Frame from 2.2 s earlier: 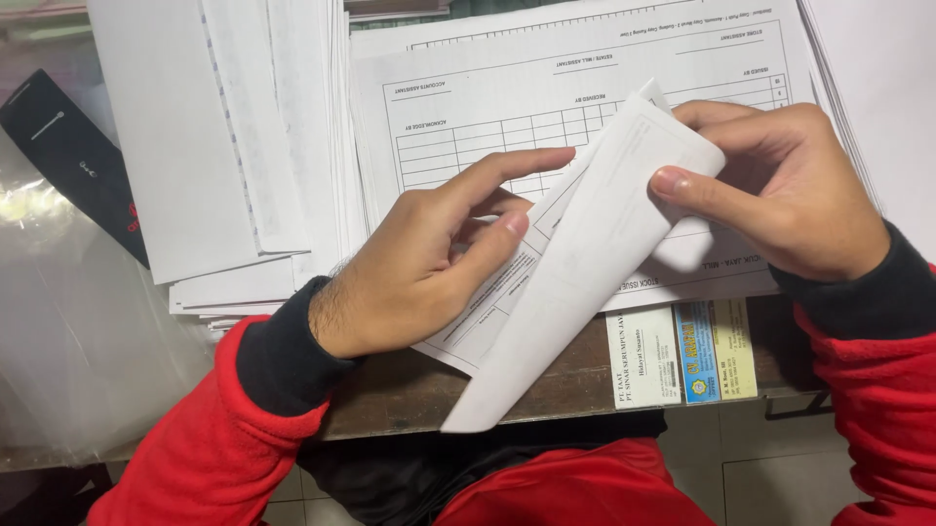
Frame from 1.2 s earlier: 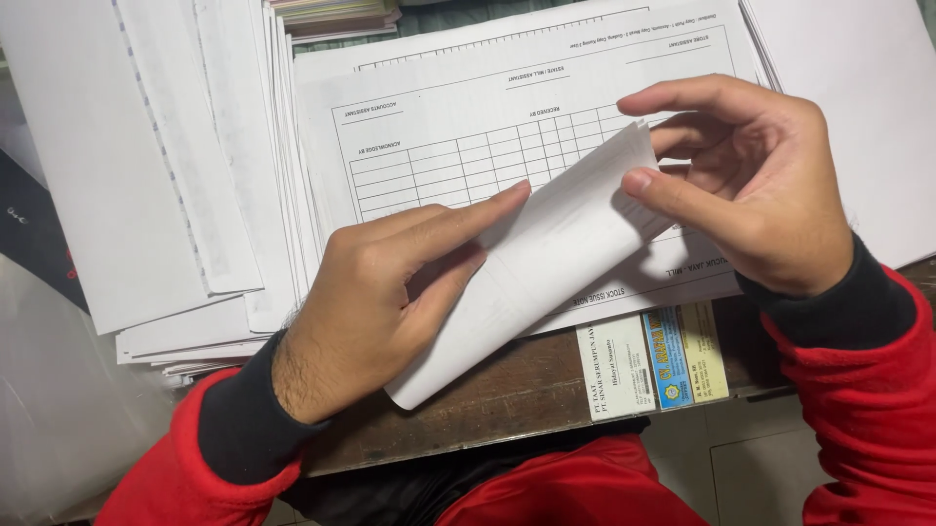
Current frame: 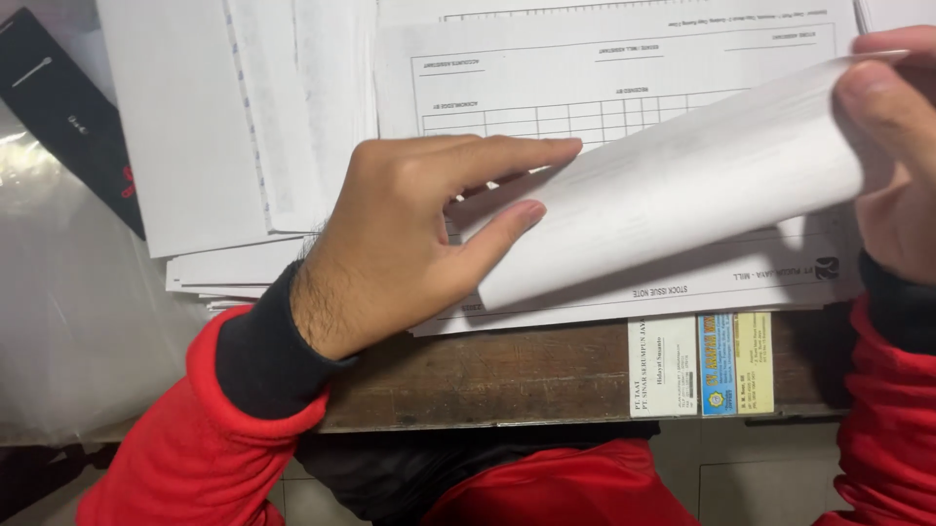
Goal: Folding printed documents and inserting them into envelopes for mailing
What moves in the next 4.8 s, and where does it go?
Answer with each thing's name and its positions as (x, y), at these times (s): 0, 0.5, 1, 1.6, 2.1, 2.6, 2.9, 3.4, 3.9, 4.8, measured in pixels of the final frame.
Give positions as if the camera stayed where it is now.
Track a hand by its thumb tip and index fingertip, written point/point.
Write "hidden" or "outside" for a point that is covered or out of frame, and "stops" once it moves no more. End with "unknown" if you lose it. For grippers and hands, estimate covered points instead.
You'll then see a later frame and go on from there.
folded white printed document: (673, 190) (634, 174) (605, 178) (576, 206) (574, 211) (569, 214) (565, 213) (553, 217) (550, 220) (535, 234)
left hand: (537, 204)/(566, 153) (506, 185)/(530, 132) (471, 165)/(501, 127) (455, 182)/(495, 146) (457, 186)/(500, 158) (426, 193)/(496, 162) (493, 204)/(454, 176) (480, 278)/(480, 201) (436, 287)/(460, 209) (448, 246)/(418, 279)

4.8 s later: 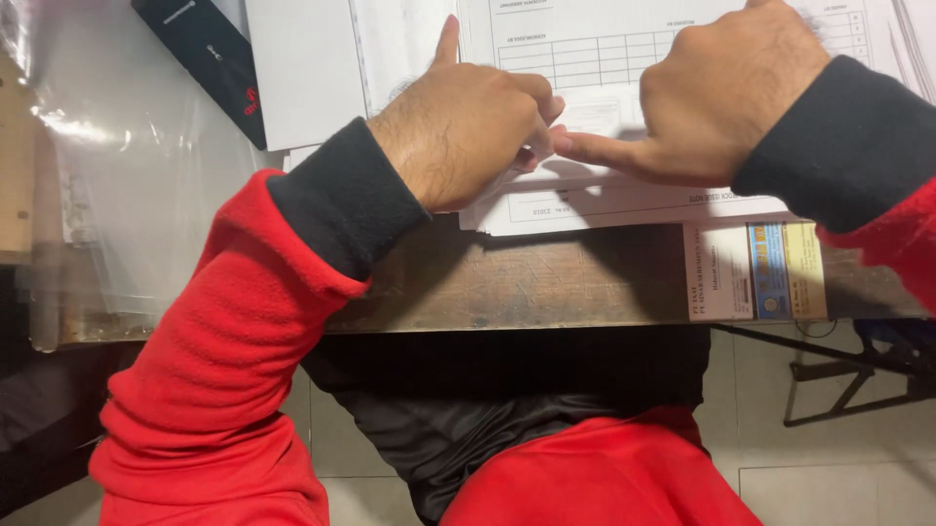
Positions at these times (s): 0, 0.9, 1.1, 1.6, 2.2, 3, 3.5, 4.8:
folded white printed document: (614, 126) (589, 131) (591, 132) (641, 147) (639, 139) (630, 137) (636, 140) (650, 157)
left hand: (530, 152)/(504, 179) (553, 148)/(532, 144) (518, 184)/(543, 158) (524, 175)/(547, 155) (528, 189)/(562, 141) (509, 191)/(565, 116) (581, 130)/(571, 81) (600, 142)/(599, 110)
right hand: (562, 154)/(728, 145) (521, 194)/(663, 136) (534, 198)/(669, 134) (689, 193)/(744, 159) (785, 173)/(754, 127) (764, 169)/(740, 109) (769, 181)/(743, 115) (722, 172)/(708, 88)

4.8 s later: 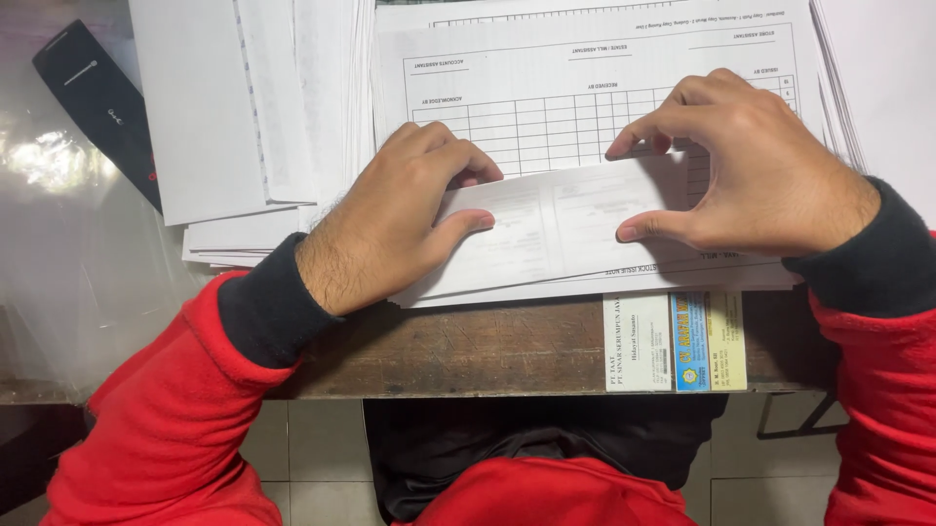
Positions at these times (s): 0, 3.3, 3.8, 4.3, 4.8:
folded white printed document: (553, 226) (556, 180) (579, 248) stops
white envelope with patterned flap: hidden hidden (712, 83) (625, 143) (600, 201)
left hand: (492, 218)/(491, 185) (504, 205)/(526, 120) (530, 247)/(530, 170) (522, 195)/(545, 189) (528, 184)/(546, 176)

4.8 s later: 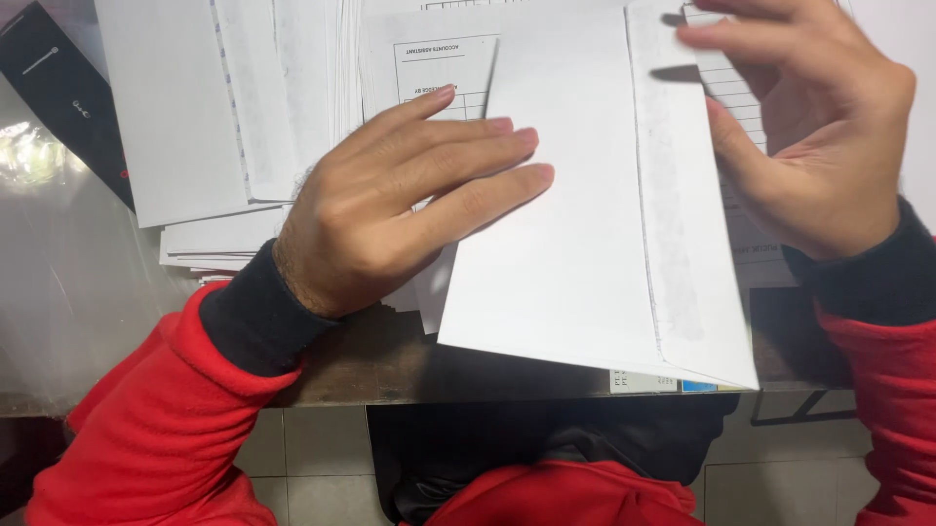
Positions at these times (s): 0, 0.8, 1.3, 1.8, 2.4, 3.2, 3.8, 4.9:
folded white printed document: (434, 300) (644, 243) (656, 129) (642, 128) (663, 115) (687, 198) (815, 113) (683, 231)
white envelope with patterned flap: (592, 197) (486, 202) (524, 221) (524, 210) (527, 217) (540, 238) (567, 262) (534, 309)
left hand: (515, 180)/(534, 171) (464, 149)/(472, 177) (519, 301)/(515, 256) (499, 207)/(481, 167) (475, 221)/(512, 138) (596, 246)/(563, 162) (559, 200)/(604, 229) (626, 316)/(569, 277)
right hand: (687, 89)/(694, 34) (676, 226)/(678, 198) (739, 142)/(711, 103) (706, 145)/(679, 107) (729, 120)/(710, 80) (670, 217)/(663, 163) (823, 84)/(828, 31) (698, 215)/(667, 210)

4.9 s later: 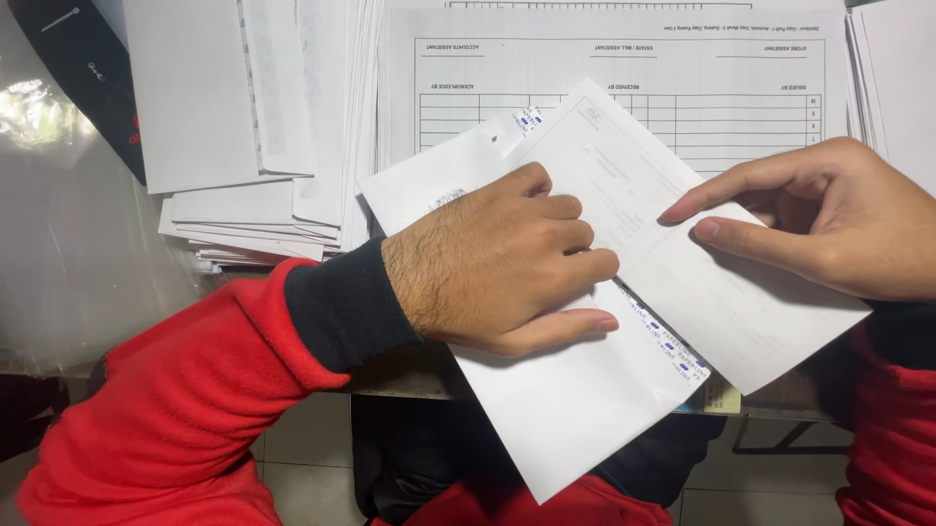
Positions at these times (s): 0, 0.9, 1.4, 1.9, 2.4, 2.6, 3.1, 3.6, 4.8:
folded white printed document: (680, 241) (687, 231) (729, 220) (705, 240) (686, 223) (671, 228) (661, 216) (645, 190) hidden
white envelope with patterned flap: (526, 310) (546, 277) (564, 267) (550, 282) (570, 288) (552, 265) (553, 236) (552, 241) (575, 245)
left hand: (617, 324)/(564, 281) (630, 332)/(618, 286) (620, 308)/(627, 288) (601, 316)/(617, 294) (614, 311)/(630, 295) (606, 301)/(629, 279) (607, 278)/(620, 277) (618, 278)/(626, 266) (611, 305)/(649, 278)
right hand: (697, 232)/(667, 225) (696, 241)/(667, 135) (740, 201)/(721, 133) (713, 231)/(688, 178) (693, 206)/(681, 168) (659, 204)/(662, 180) (674, 180)/(678, 171) (652, 204)/(656, 192) (644, 268)/(640, 227)

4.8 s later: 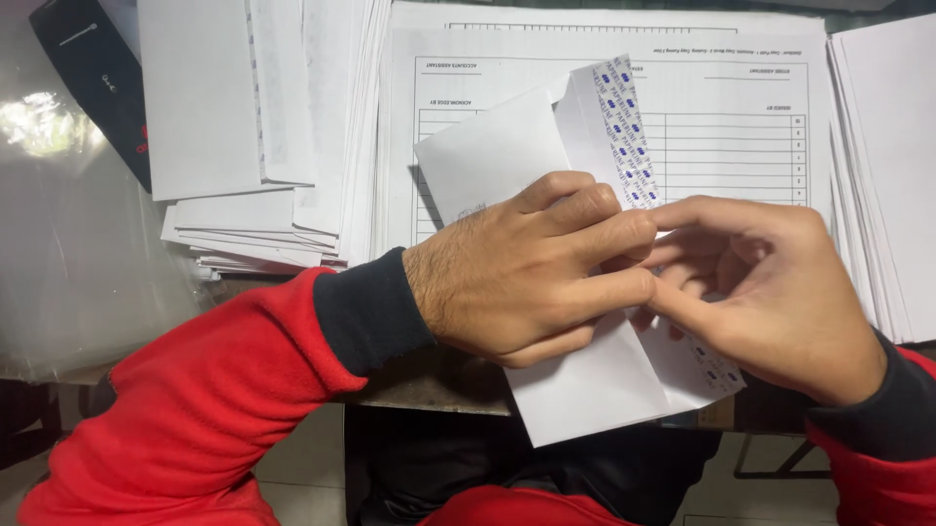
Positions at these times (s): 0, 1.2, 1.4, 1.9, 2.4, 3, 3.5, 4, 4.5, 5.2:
white envelope with patterned flap: (563, 256) (555, 239) (553, 253) (559, 181) (233, 83) (280, 80) (272, 62) (250, 73) (262, 108) (303, 70)
stock issue note form: (665, 168) (665, 168) (665, 168) (665, 168) (665, 168) (665, 168) (665, 168) (665, 168) (665, 168) (635, 168)
left hand: (598, 314)/(634, 288) (306, 53)/outside (311, 70)/outside (299, 84)/outside outside (292, 104)/(203, 11) (361, 132)/outside (353, 85)/outside (415, 71)/outside (513, 279)/(526, 276)
right hand: (631, 280)/(626, 239) (656, 249)/(621, 192) (646, 266)/(629, 196) (682, 222)/(668, 191) (408, 76)/outside (790, 116)/(784, 66) (845, 134)/(874, 77) (715, 310)/(725, 180) (705, 346)/(696, 218) (808, 313)/(812, 207)

